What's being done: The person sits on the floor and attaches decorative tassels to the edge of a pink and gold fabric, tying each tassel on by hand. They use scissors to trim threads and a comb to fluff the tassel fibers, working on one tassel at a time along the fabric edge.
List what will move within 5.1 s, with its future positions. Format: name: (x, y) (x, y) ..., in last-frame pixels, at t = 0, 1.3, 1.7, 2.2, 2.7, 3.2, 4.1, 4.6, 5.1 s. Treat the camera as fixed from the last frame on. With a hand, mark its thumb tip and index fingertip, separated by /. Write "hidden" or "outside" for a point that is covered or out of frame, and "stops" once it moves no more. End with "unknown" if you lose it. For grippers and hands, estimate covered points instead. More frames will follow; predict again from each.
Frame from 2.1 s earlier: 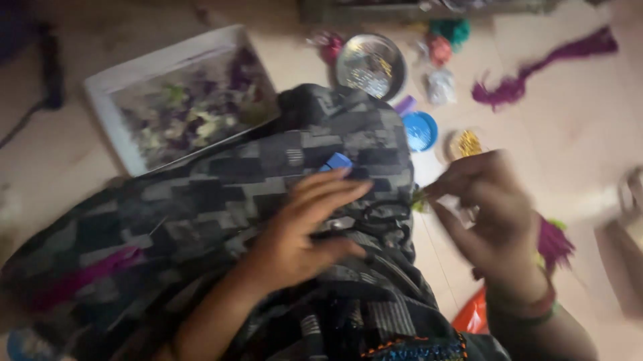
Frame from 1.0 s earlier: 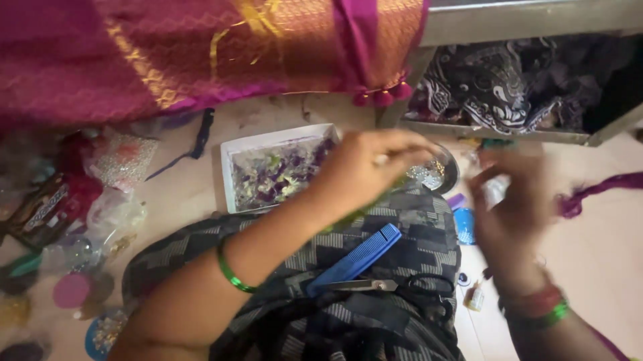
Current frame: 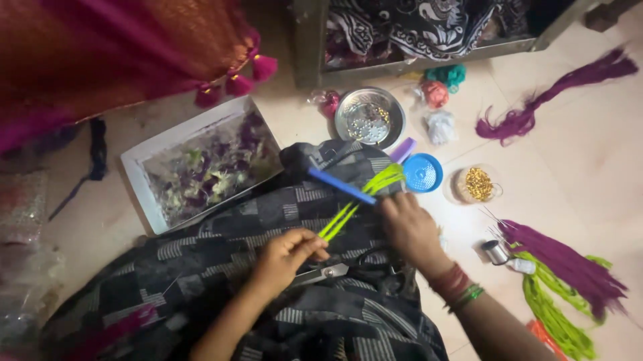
lime green thread bundle: (360, 201) (346, 218) (339, 213) (338, 213) (341, 206) (341, 196) (392, 198) (365, 207) (350, 217)
blue comb: (344, 187) hidden (458, 173) (454, 145) (466, 166) stops
purple comb: (402, 151) (402, 151) (402, 151) (402, 151) (402, 151) (435, 176) (440, 167) (444, 161) (398, 185)
left hand: (316, 240)/(322, 243) (292, 260)/(294, 262) (264, 260)/(267, 261) (265, 258)/(269, 256) (266, 243)/(274, 234) (271, 237)/(273, 225) (341, 233)/(338, 237) (321, 251)/(317, 256) (298, 256)/(296, 261)
right hand: (399, 204)/(400, 194) (424, 198)/(419, 196) (447, 199)/(449, 199) (454, 169)/(461, 161) (394, 191)/(387, 180) (409, 197)/(404, 186) (450, 215)/(446, 202) (434, 204)/(435, 199) (414, 213)/(415, 205)

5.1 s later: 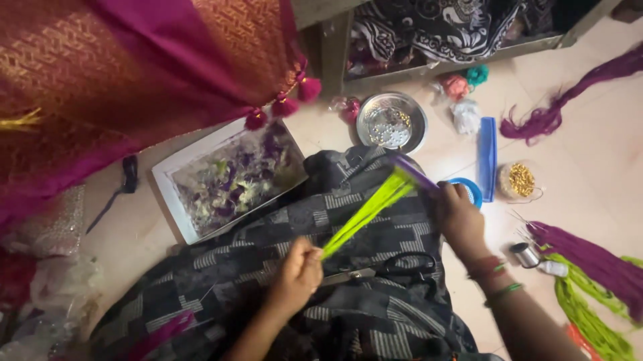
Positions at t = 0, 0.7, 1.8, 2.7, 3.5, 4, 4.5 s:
lime green thread bundle: (369, 211) (374, 207) (367, 214) (382, 213) (370, 210) (364, 222) (372, 220)
purple comb: (417, 175) (417, 164) (392, 185) (437, 165) (460, 154) (378, 215) (451, 177)
left hand: (319, 252)/(318, 257) (323, 254)/(322, 258) (316, 257)/(314, 263) (327, 263)/(325, 266) (309, 261)/(306, 268) (308, 260)/(306, 268) (312, 265)/(310, 271)
right hand: (434, 203)/(435, 194) (442, 189)/(446, 184) (430, 206)/(429, 193) (444, 194)/(448, 189) (453, 200)/(452, 191) (432, 224)/(423, 207) (462, 214)/(458, 204)

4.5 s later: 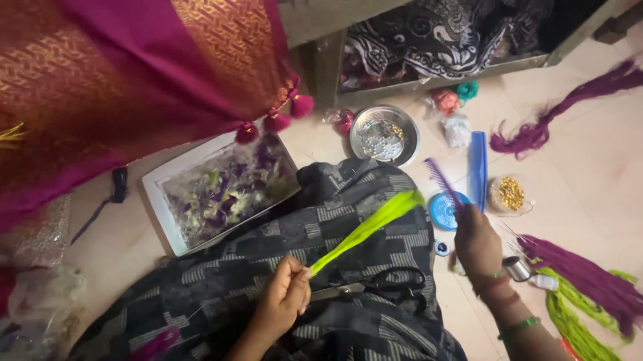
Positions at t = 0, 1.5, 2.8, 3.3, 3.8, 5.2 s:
lime green thread bundle: (367, 229) (216, 273) hidden (293, 200) (273, 207) (268, 119)
purple comb: (444, 187) (302, 307) stops
pink and gold fabric: (136, 85) (136, 85) (125, 96) (122, 100) (118, 96) (113, 84)
left hand: (307, 273)/(305, 280) (261, 245)/(258, 234) (278, 172)/(290, 168) (286, 173)/(295, 168) (260, 164)/(282, 179) (230, 153)/(263, 142)
right hand: (455, 223)/(450, 213) (214, 255)/(200, 248) (318, 159)/(312, 160) (320, 160)/(309, 163) (291, 181)/(293, 163) (350, 143)/(344, 146)

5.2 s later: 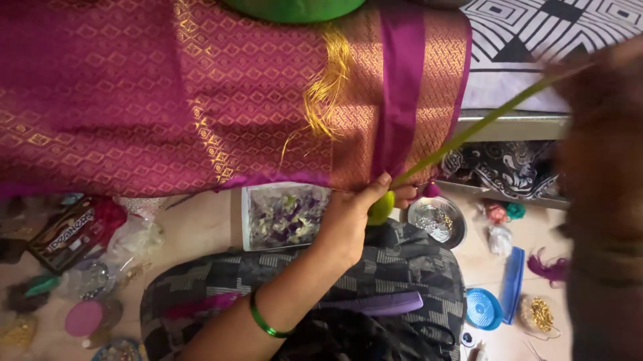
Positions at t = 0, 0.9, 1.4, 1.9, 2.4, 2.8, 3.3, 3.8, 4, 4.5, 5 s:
lime green thread bundle: (422, 165) (436, 264) (381, 227) (382, 193) (383, 228) (380, 203) (375, 209) (384, 203) (379, 201) (380, 217) (385, 202)
purple comb: (374, 303) (374, 303) (374, 303) (374, 303) (374, 303) (374, 303) (374, 303) (389, 279) (397, 273) (464, 209) (462, 225)
pink and gold fabric: (241, 100) (261, 115) (251, 106) (251, 114) (278, 116) (285, 146) (284, 140) (274, 135) (269, 129) (255, 119) (256, 106)
left hand: (385, 177)/(400, 178) (380, 209)/(394, 196) (383, 203)/(392, 208) (378, 186)/(389, 186) (384, 205)/(380, 190) (396, 171)/(383, 180) (400, 177)/(393, 177) (400, 175)/(395, 178) (399, 172)/(398, 177) (403, 178)/(401, 184) (399, 179)/(399, 186)

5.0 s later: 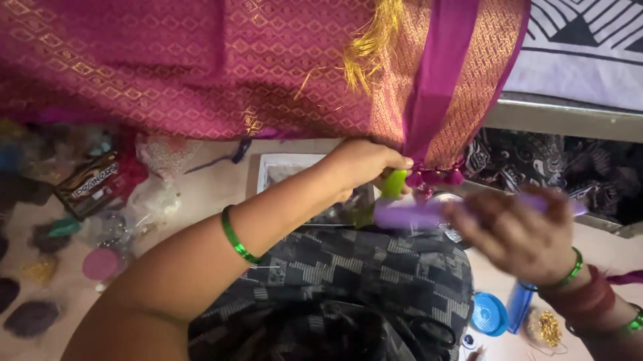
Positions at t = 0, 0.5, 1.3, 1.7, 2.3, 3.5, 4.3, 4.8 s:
lime green thread bundle: (392, 187) (391, 190) (391, 182) (384, 196) (374, 216) hidden (379, 181) hidden
purple comb: (467, 213) (459, 210) (343, 282) stops
pink and gold fabric: (271, 70) (271, 65) (269, 68) (243, 63) (248, 60) (244, 59) (250, 68) (254, 74)
left hand: (409, 163)/(408, 171) (408, 165)/(408, 172) (392, 188)/(400, 192) (383, 189)/(382, 181) (389, 195)/(382, 191) (404, 173)/(402, 176) (377, 168)/(381, 176) (383, 180)/(390, 187)
right hand: (454, 217)/(442, 198) (454, 211)/(441, 194) (422, 215)/(413, 215) (396, 174)/(383, 184) (399, 171)/(388, 172) (391, 115)/(396, 109) (548, 236)/(545, 221) (388, 243)/(384, 195)

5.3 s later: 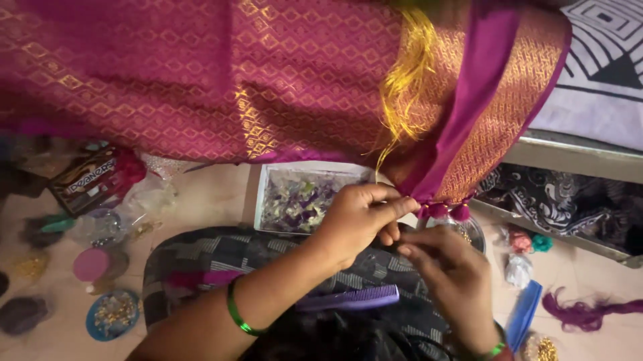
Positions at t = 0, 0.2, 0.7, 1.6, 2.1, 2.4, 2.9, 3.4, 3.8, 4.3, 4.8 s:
lime green thread bundle: hidden hidden hidden (388, 233) (372, 213) (375, 222) (378, 236) (322, 239) (393, 236) (389, 236) (383, 236)
pink and gold fabric: (286, 85) (282, 82) (263, 76) (271, 79) (273, 79) (281, 86) (273, 81) (283, 84) (272, 93) (285, 90) (283, 87)
single gold thread strand: hidden hidden hidden hidden hidden hidden (407, 217) (397, 200) (390, 202) (397, 197) (406, 205)
left hand: (410, 205)/(413, 209) (412, 213)/(407, 213) (394, 200)/(400, 200) (405, 209)/(407, 206) (398, 210)/(392, 203) (399, 214)/(402, 203) (398, 215)/(399, 206) (408, 220)/(411, 211) (402, 215)/(399, 210) (407, 221)/(399, 217) (380, 195)/(387, 197)
right hand: (406, 252)/(411, 232) (433, 239)/(429, 227) (393, 202)/(375, 186) (413, 216)/(412, 189) (411, 215)/(381, 193) (402, 196)/(379, 184) (445, 241)/(419, 225) (418, 214)/(401, 198) (421, 213)/(416, 210) (417, 212)/(411, 215) (416, 212)/(412, 212)

